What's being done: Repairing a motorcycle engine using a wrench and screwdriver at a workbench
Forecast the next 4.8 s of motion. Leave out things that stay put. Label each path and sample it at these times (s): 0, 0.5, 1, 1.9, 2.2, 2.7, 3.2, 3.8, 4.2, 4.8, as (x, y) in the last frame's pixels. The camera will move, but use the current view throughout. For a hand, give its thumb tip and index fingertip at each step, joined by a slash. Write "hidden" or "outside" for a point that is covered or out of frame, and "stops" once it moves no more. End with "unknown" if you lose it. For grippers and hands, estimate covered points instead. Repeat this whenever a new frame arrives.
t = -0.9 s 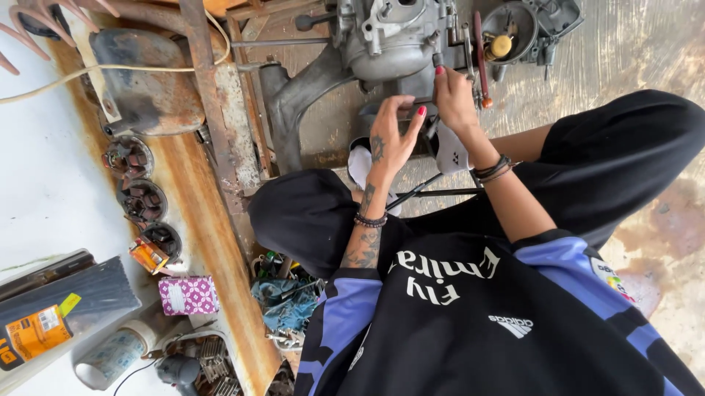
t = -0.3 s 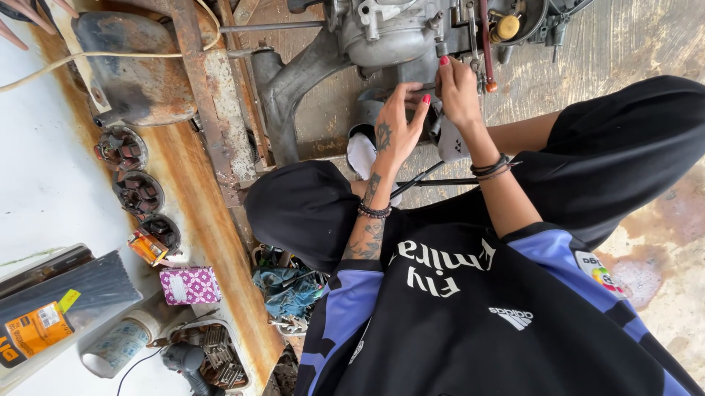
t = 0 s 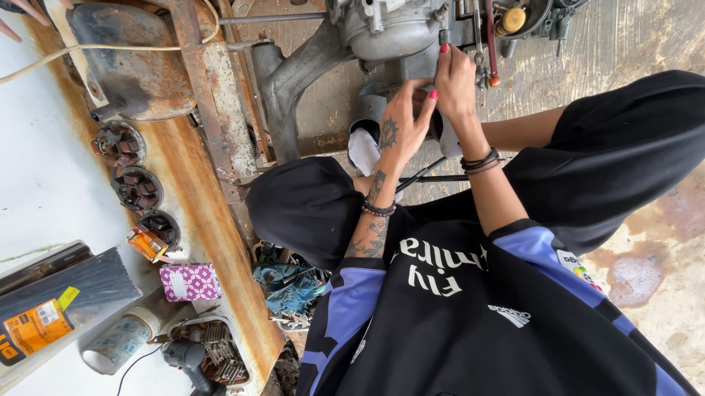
Y-shaped metal socket wrench: (442, 79) (445, 82) (448, 85) (446, 78) (454, 76) (452, 74) (452, 67) (451, 79) (480, 78) (467, 49)
left hand: (436, 94)/(430, 86) (422, 98)/(415, 102) (432, 96)/(432, 120) outside outside outside outside outside outside (346, 12)/outside
right hand: (445, 48)/(441, 72) (451, 48)/(448, 67) (474, 85)/(477, 68) (447, 54)/(444, 61) (453, 48)/(436, 63) (447, 49)/(438, 65) (448, 51)/(441, 70) (445, 59)/(448, 63) (466, 50)/(462, 62) (443, 22)/(447, 45)

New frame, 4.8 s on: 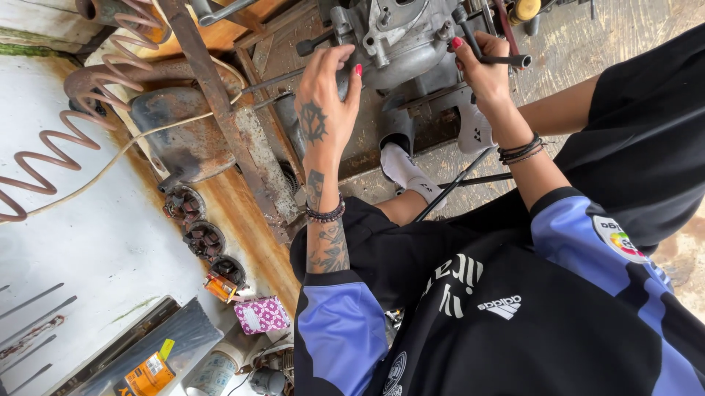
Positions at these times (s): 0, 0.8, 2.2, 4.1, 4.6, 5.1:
Y-shaped metal socket wrench: (483, 57) (463, 103) (413, 139) (410, 129) (416, 130) (416, 127)
left hand: (353, 66)/(351, 50) (383, 83)/(377, 92) (429, 129)/(423, 146) (424, 119)/(418, 139) (430, 121)/(421, 142) (430, 122)/(429, 134)
right hand: (452, 38)/(461, 58) (466, 103)/(449, 87) (495, 36)/(508, 35) unknown

